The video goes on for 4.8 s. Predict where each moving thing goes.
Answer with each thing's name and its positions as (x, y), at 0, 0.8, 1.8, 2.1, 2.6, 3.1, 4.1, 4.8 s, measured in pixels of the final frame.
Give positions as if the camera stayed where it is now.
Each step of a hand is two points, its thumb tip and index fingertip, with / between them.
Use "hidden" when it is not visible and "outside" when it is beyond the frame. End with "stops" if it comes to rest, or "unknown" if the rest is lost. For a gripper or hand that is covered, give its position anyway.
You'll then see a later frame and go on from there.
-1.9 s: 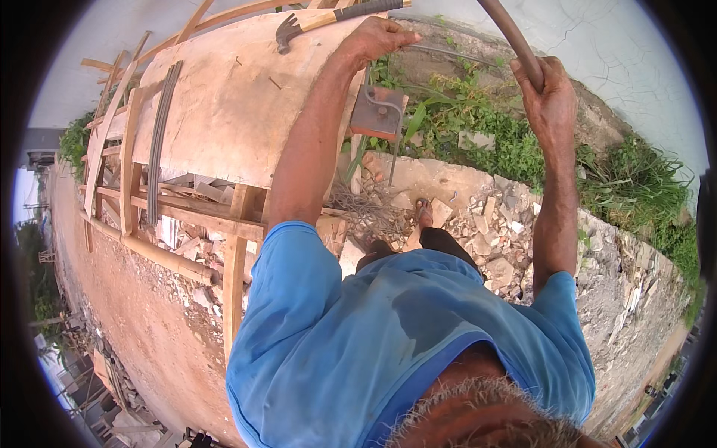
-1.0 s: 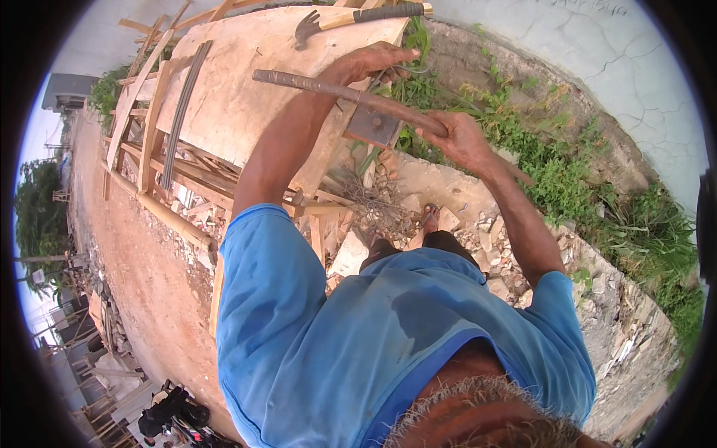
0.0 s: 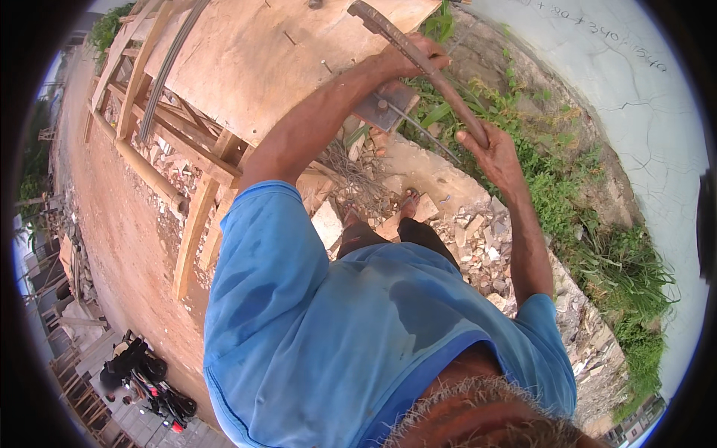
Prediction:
long rusty rebar bending lever: (448, 93) (502, 97) (503, 115) (509, 108) (507, 108) (512, 104) (506, 106) (505, 107)
left hand: (445, 63)/(436, 58) (454, 61)/(439, 60) (447, 60)/(434, 56) (457, 64)/(451, 59) (457, 63)/(451, 60) (457, 64)/(449, 60) (457, 67)/(447, 62) (447, 64)/(437, 61)
right hand: (457, 134)/(466, 128) (524, 104)/(530, 99) (524, 123)/(526, 123) (530, 114)/(535, 113) (527, 110)/(533, 111) (533, 107)/(537, 104) (531, 112)/(535, 109) (528, 111)/(532, 108)

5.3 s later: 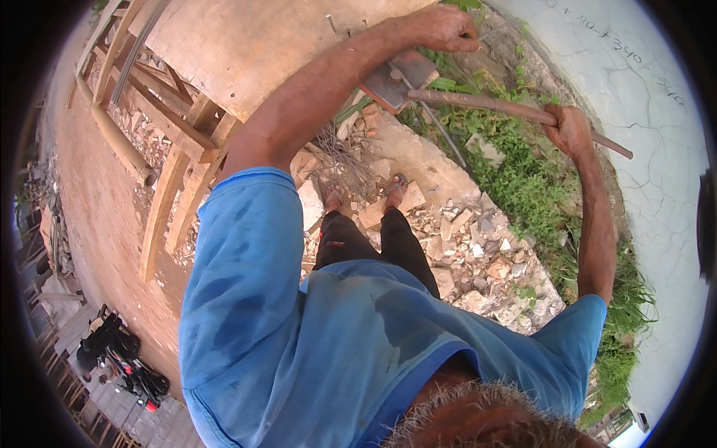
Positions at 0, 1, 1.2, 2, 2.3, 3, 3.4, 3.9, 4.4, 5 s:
long rusty rebar bending lever: (521, 111) (504, 191) (505, 194) (500, 202) (478, 206) (497, 221) (459, 231) (444, 226) (458, 233) (425, 245)
thin bent steel rebar: (395, 71) (417, 67) (417, 67) (417, 66) (423, 64) (434, 71) (440, 72) (440, 70) (438, 77) (450, 79)
left hand: (472, 46)/(464, 40) (483, 49)/(475, 42) (492, 49)/(494, 42) (483, 48)/(483, 41) (489, 46)/(486, 35) (490, 46)/(486, 38) (497, 43)/(498, 38) (503, 38)/(501, 34) (500, 48)/(499, 42) (506, 46)/(503, 40)
right hand: (546, 117)/(549, 118) (508, 215)/(518, 226) (503, 214)/(515, 222) (490, 217)/(510, 225) (468, 224)/(487, 233) (490, 236)/(501, 252) (448, 248)/(457, 267) (436, 243)/(442, 262) (454, 259)/(457, 274) (412, 260)/(417, 277)

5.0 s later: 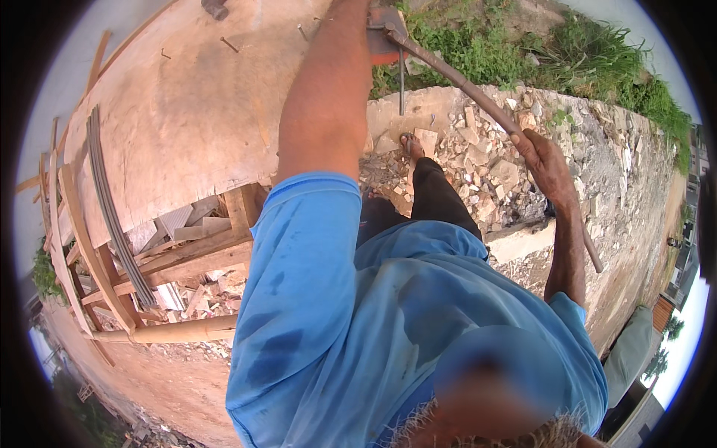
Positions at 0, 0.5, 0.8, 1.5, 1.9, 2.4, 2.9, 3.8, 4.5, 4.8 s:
long rusty rebar bending lever: (506, 123) (504, 110) (508, 55) (506, 122) (501, 127) (484, 113) (461, 127) (521, 22) (475, 12) (470, 15)
thin bent steel rebar: (375, 27) (351, 38) (330, 42) (479, 65) hidden hidden hidden hidden hidden hidden
thin steel rebar rod: hidden hidden hidden hidden hidden hidden hidden (210, 81) (361, 19) (350, 32)
left hand: outside outside outside (471, 86)/(462, 87) (391, 141)/(382, 139) (450, 163)/(441, 156) (108, 239)/(113, 240) (174, 153)/(163, 153) (297, 24)/(288, 21) (292, 36)/(278, 31)
right hand: (514, 136)/(522, 151) (511, 133)/(522, 139) (511, 89)/(518, 100) (507, 136)/(515, 141) (506, 128)/(514, 131) (490, 111)/(497, 113) (485, 123)/(492, 126) (509, 57)/(511, 54) (471, 32)/(465, 31) (479, 42)/(475, 42)

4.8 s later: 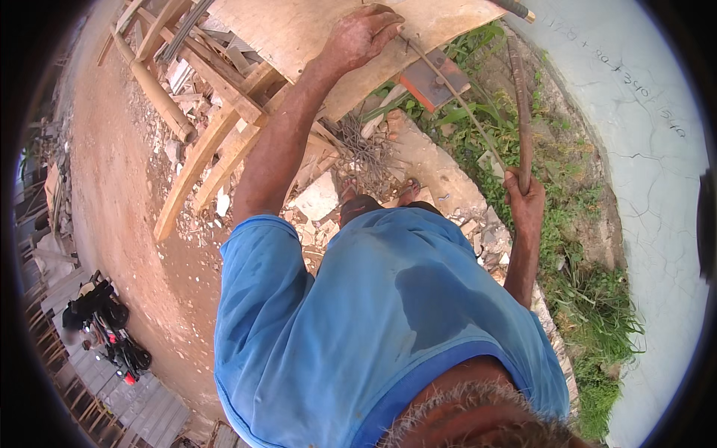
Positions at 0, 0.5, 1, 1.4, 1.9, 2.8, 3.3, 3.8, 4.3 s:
long rusty rebar bending lever: (527, 151) (513, 141) (511, 157) (545, 183) (533, 145) (539, 129) stops
thin steel rebar rod: (431, 65) (427, 60) (435, 74) (445, 88) (445, 91) (439, 86) (442, 93) stops
left hand: (396, 29)/(396, 18) (403, 45)/(392, 27) (411, 43)/(401, 19) (412, 39)/(404, 20) (406, 37)/(406, 23) (408, 41)/(404, 23) (408, 44)/(404, 25) (410, 43)/(405, 25) (441, 131)/(439, 128)
right hand: (507, 171)/(507, 170) (499, 165)/(497, 166) (488, 179)/(487, 179) (531, 202)/(539, 206) (538, 161)/(548, 161) (541, 136)/(547, 134) stops

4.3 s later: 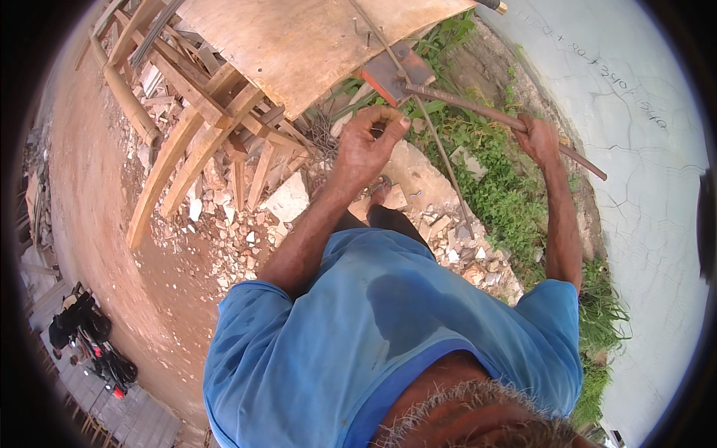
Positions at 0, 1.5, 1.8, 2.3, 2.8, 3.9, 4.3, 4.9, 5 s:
long rusty rebar bending lever: (510, 121) (417, 234) (399, 225) (421, 155) (457, 141) (453, 104) (454, 93) (437, 81) (435, 80)
thin steel rebar rod: (409, 83) (338, 103) (335, 105) (398, 90) (411, 18) (397, 61) (395, 52) (383, 46) (382, 46)
left hand: (404, 126)/(402, 123) (291, 145)/(291, 157) (283, 127)/(282, 140) (312, 177)/(304, 184) (308, 93)/(308, 71) (317, 91)/(304, 90) (313, 87)/(301, 89) (344, 51)/(342, 41) (351, 47)/(350, 39)
right hand: (513, 128)/(520, 128) (412, 202)/(430, 216) (391, 203)/(409, 216) (394, 151)/(402, 156) (419, 115)/(427, 94) (427, 113)/(430, 115) (431, 103)/(433, 104) (414, 85)/(420, 91) (413, 85)/(419, 92)

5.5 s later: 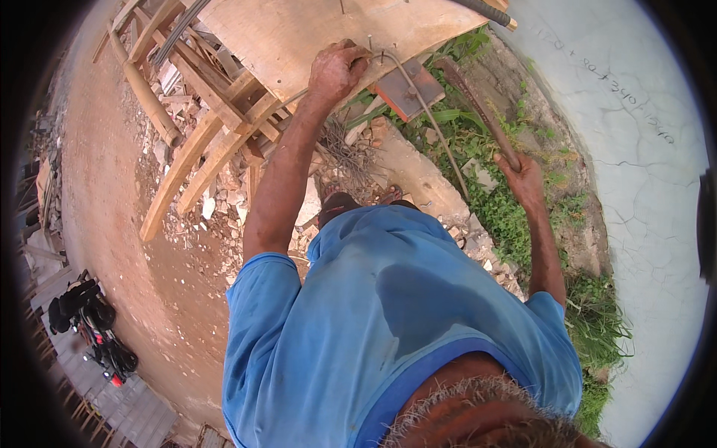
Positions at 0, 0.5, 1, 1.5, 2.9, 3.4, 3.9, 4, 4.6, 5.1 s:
long rusty rebar bending lever: (502, 142) (515, 135) (518, 133) (523, 142) (487, 219) (445, 243) (428, 249) (432, 249) (422, 248) (423, 177)
thin steel rebar rod: (401, 68) (402, 69) (403, 70) (407, 78) (413, 75) (414, 77) (422, 80) (422, 81) (420, 79) (417, 74)
left hand: (365, 62)/(367, 54) (366, 62)/(366, 54) (368, 60)/(368, 52) (365, 62)/(369, 56) (369, 62)/(378, 55) (375, 99)/(384, 92) (363, 141)/(380, 123) (365, 141)/(380, 125) (365, 140)/(374, 126) (374, 68)/(372, 57)
right hand: (494, 157)/(502, 162) (518, 144)/(523, 141) (517, 140)/(527, 137) (570, 162)/(577, 164) (499, 281)/(502, 282) (437, 299)/(437, 305) (408, 301)/(413, 305) (406, 301)/(411, 304) (393, 293)/(399, 299) (405, 174)/(411, 191)

